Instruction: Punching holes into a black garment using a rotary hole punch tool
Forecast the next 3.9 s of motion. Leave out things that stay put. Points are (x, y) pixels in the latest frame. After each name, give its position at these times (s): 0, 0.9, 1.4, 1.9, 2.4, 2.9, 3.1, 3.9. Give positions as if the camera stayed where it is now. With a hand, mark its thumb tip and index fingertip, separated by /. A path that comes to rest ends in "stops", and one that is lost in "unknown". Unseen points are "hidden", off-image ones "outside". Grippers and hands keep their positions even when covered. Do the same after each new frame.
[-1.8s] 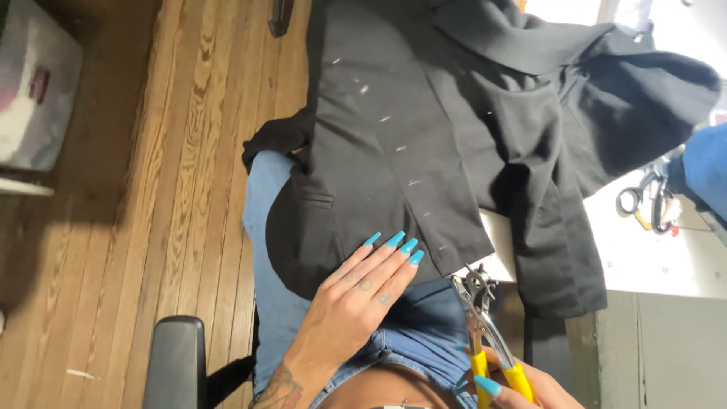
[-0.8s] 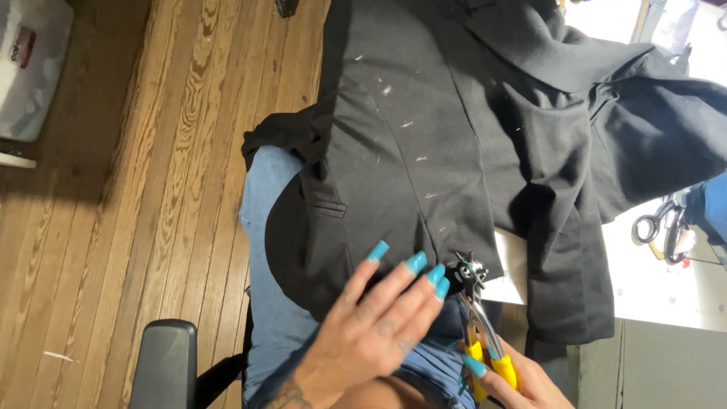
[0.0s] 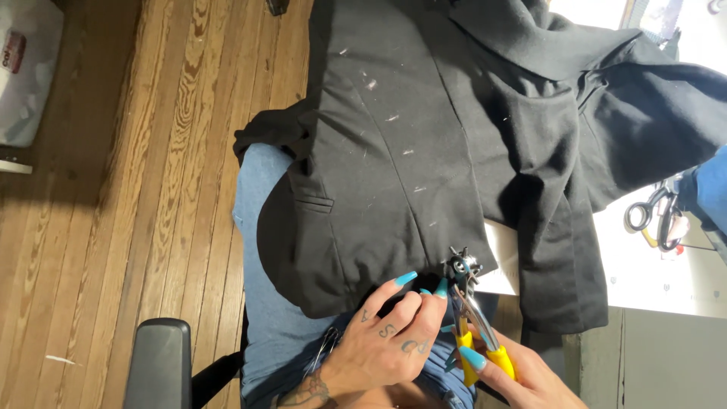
left hand: (437, 312)/(437, 297) (426, 310)/(433, 298) (432, 309)/(436, 300) (433, 310)/(437, 299) (462, 382)/(422, 367) (488, 354)/(453, 355) (489, 343)/(465, 330) (488, 340)/(474, 328)
right hand: (473, 355)/(454, 326) (465, 350)/(451, 322) (468, 354)/(456, 333) (466, 354)/(456, 333) (452, 364)/(458, 360) (450, 358)/(451, 356) (455, 358)/(454, 361) (458, 376)/(455, 356)

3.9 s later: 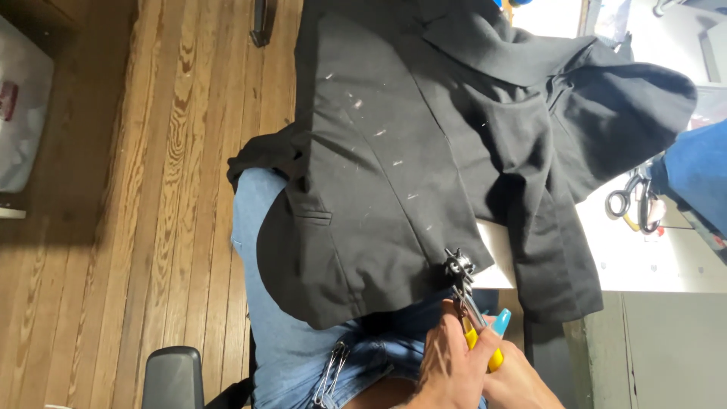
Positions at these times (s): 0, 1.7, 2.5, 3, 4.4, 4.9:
yellow-handled rotary hole punch: (468, 307) (621, 284) (543, 135) (357, 9) (540, 263) (526, 252)
black blazer: (460, 162) (466, 155) (447, 154) (444, 165) (455, 190) (449, 185)
left hand: (491, 330)/(477, 322) (446, 286)/(461, 298) (410, 278)/(412, 299) (367, 294)/(351, 267) (437, 316)/(403, 301) (440, 321)/(410, 329)
right hand: (467, 372)/(462, 353) (690, 332)/(657, 311) (573, 206)/(529, 188) (364, 75)/(332, 69) (569, 243)/(559, 258) (592, 263)/(569, 236)

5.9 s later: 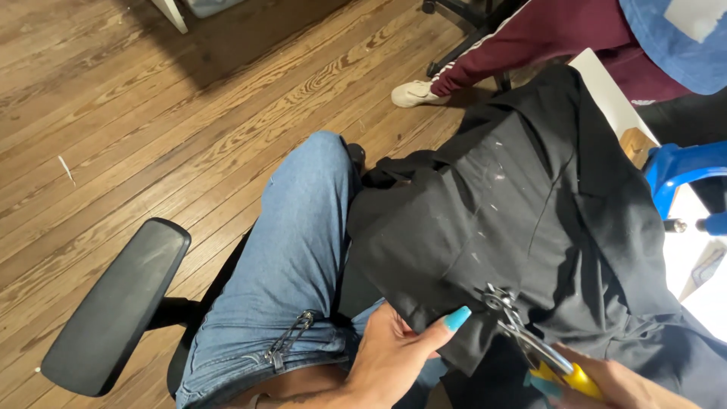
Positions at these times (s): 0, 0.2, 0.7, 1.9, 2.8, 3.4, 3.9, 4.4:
yellow-handled rotary hole punch: (528, 339) (527, 338) (510, 322) (499, 320) (492, 318) stops
left hand: (474, 318)/(460, 318) (466, 303)/(444, 290) (446, 310)/(412, 309) (446, 305)/(421, 283) (446, 309)/(417, 285) (445, 310)/(418, 283) (447, 308)/(419, 282) (449, 303)/(430, 272)
right hand: (563, 394)/(537, 351) outside/(554, 358) (546, 382)/(538, 330) (542, 387)/(523, 354) (545, 388)/(507, 352) (549, 379)/(506, 354) (528, 372)/(521, 329) (498, 380)/(516, 367)

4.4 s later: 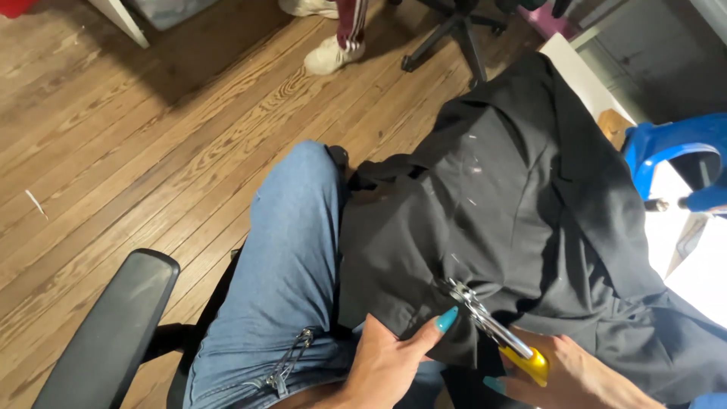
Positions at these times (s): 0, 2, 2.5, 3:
yellow-handled rotary hole punch: (488, 323) hidden (723, 354) outside
black blazer: (525, 233) (664, 299) stops
left hand: (450, 318)/(426, 284) (482, 262)/(478, 254) (549, 232)/(591, 209) (551, 216)/(571, 180)

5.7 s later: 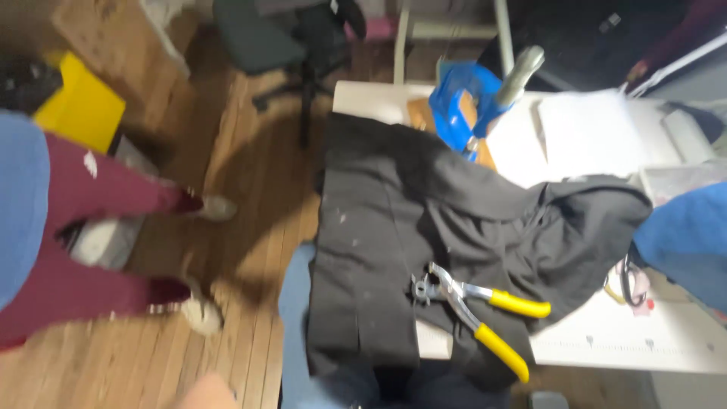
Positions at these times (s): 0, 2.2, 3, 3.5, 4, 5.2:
yellow-handled rotary hole punch: (463, 307) hidden hidden (447, 324) (427, 308) (414, 298)
black blazer: (443, 244) (436, 236) (437, 235) (425, 237) (424, 237) (420, 234)

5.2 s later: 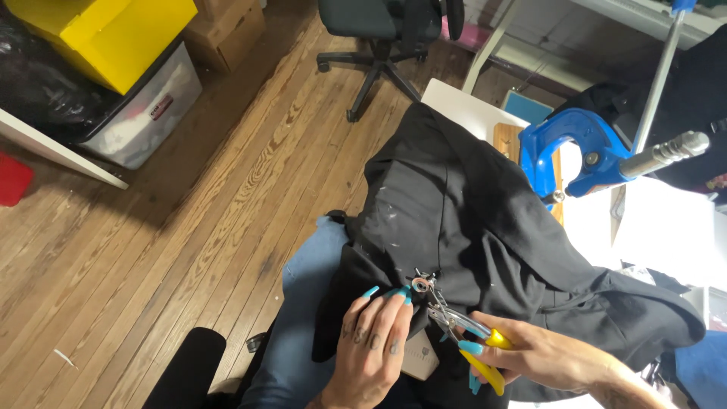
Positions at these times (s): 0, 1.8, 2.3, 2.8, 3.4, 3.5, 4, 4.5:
yellow-handled rotary hole punch: (452, 323) (490, 335) (510, 359) (498, 359) (598, 408) (623, 403) (553, 367) (563, 372)
black blazer: (477, 261) (469, 268) (479, 288) (485, 291) (526, 310) (541, 315) (519, 307) (543, 298)
left hand: (406, 311)/(408, 304) (451, 326)/(453, 326) (410, 190)/(385, 142) (489, 156)/(490, 156) outside outside (616, 273)/(648, 272) (411, 292)/(435, 256)
right hand: (481, 349)/(472, 315) (511, 360)/(504, 324) (508, 373)/(501, 348) (494, 391)/(500, 365) outside/(575, 407) outside/(605, 403) (548, 404)/(551, 370) outside/(551, 388)

